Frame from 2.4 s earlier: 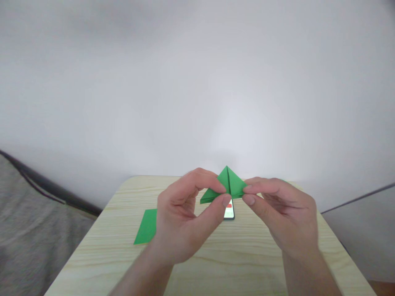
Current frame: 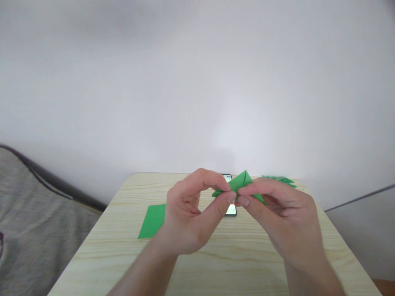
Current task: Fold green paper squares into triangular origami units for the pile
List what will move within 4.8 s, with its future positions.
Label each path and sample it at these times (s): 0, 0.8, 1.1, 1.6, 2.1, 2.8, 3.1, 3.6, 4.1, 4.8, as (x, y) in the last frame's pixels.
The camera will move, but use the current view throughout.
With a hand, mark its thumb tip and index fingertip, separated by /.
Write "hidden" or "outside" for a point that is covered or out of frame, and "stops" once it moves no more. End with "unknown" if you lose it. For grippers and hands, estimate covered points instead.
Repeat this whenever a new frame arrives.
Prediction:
folded green origami paper: (242, 184) (234, 189) (235, 188) (231, 188) (238, 190) (238, 192) (239, 190) (238, 192) (235, 194) (237, 204)
left hand: (232, 200)/(230, 193) (226, 197)/(220, 184) (234, 201)/(231, 189) (223, 195)/(223, 187) (228, 196)/(231, 191) (229, 193)/(229, 190) (224, 204)/(237, 195) (226, 199)/(236, 194) (229, 195)/(230, 192) (232, 198)/(235, 199)
right hand: (242, 200)/(241, 194) (250, 203)/(242, 197) (248, 202)/(243, 192) (252, 198)/(248, 193) (241, 197)/(240, 188) (246, 199)/(244, 192) (247, 193)/(244, 188) (246, 187)/(240, 190) (243, 195)/(241, 191) (247, 196)/(247, 194)

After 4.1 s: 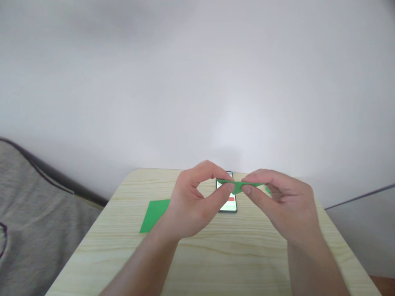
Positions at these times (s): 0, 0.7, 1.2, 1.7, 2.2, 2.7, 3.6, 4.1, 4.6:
folded green origami paper: (239, 187) (241, 196) (246, 198) (246, 195) (240, 189) (229, 179) (238, 212) (228, 235) (226, 236)
left hand: (233, 187)/(234, 185) (236, 190)/(239, 190) (237, 192)/(241, 191) (231, 189)/(236, 190) (226, 181)/(228, 181) (222, 170)/(217, 157) (242, 200)/(242, 194) (222, 247)/(225, 247) (219, 243)/(218, 247)
right hand: (246, 188)/(245, 184) (251, 189)/(250, 186) (250, 192)/(250, 191) (257, 185)/(260, 184) (255, 181)/(259, 180) (245, 184)/(251, 184) (252, 215)/(252, 212) (240, 241)/(238, 242) (240, 243)/(238, 246)

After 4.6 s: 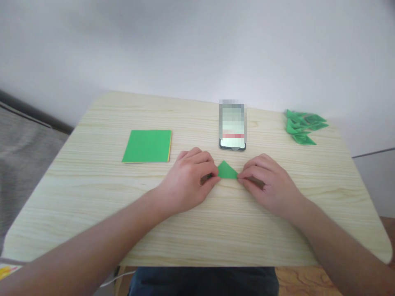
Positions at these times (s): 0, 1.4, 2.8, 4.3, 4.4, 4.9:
folded green origami paper: (226, 171) (227, 171) (226, 172) (226, 179) (226, 178) (222, 175)
left hand: (218, 177)/(217, 180) (222, 178)/(218, 179) (206, 172)/(221, 175) (197, 194)/(210, 185) (198, 193)/(210, 184) (214, 181)/(216, 176)
right hand: (244, 179)/(240, 181) (235, 178)/(235, 179) (242, 177)/(240, 176) (216, 206)/(214, 184) (221, 199)/(218, 181) (230, 182)/(227, 178)

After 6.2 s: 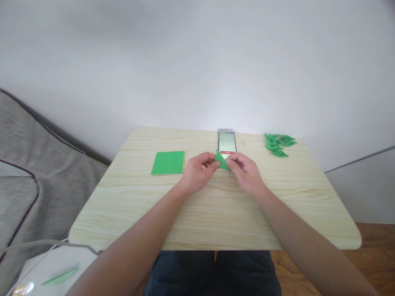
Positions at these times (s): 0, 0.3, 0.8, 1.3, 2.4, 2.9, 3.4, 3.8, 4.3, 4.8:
folded green origami paper: (222, 161) (223, 160) (225, 161) (226, 163) (225, 161) (224, 163) (225, 164) (225, 164) (225, 168) (223, 171)
left hand: (221, 163)/(221, 163) (222, 166)/(224, 162) (221, 166)/(223, 163) (222, 167)/(224, 164) (219, 158)/(222, 154) (220, 162)/(227, 154) (222, 163)/(227, 156) (220, 162)/(224, 158) (223, 164)/(227, 162) (223, 164)/(224, 163)
right hand: (227, 162)/(227, 164) (229, 165)/(229, 162) (230, 165)/(232, 165) (229, 166)/(232, 166) (221, 176)/(221, 175) (219, 185)/(218, 171) (227, 168)/(227, 167) stops

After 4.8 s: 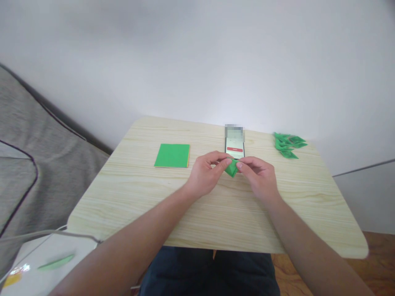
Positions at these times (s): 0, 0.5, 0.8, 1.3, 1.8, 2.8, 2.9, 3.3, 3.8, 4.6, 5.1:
left hand: (233, 160)/(233, 160) (236, 159)/(230, 172) (235, 159)/(226, 170) (235, 159)/(227, 171) (235, 159)/(227, 170) (234, 160)/(223, 175) (234, 161)/(223, 174) (228, 156)/(224, 164) (233, 166)/(232, 165) (232, 165)/(229, 169) (234, 168)/(231, 164)
right hand: (237, 165)/(237, 163) (241, 160)/(237, 162) (240, 164)/(237, 155) (237, 169)/(235, 152) (236, 169)/(234, 152) (238, 172)/(234, 167) (237, 173)/(233, 169) (240, 166)/(240, 161) stops

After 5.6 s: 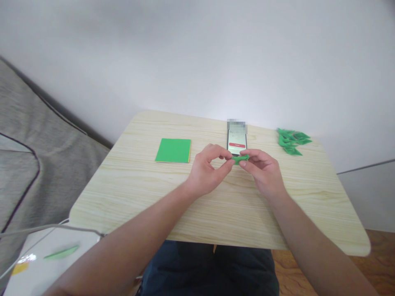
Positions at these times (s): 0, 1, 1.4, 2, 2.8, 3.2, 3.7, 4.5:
folded green origami paper: (239, 160) (239, 157) (238, 157) (238, 158) (237, 158) (237, 157) (234, 162) (232, 165)
right hand: (240, 164)/(241, 154) (246, 162)/(249, 160) (248, 162)/(248, 156) (243, 164)/(241, 152) (245, 163)/(245, 155) (243, 160)/(241, 162) (236, 168)/(235, 165) (229, 172)/(230, 176)

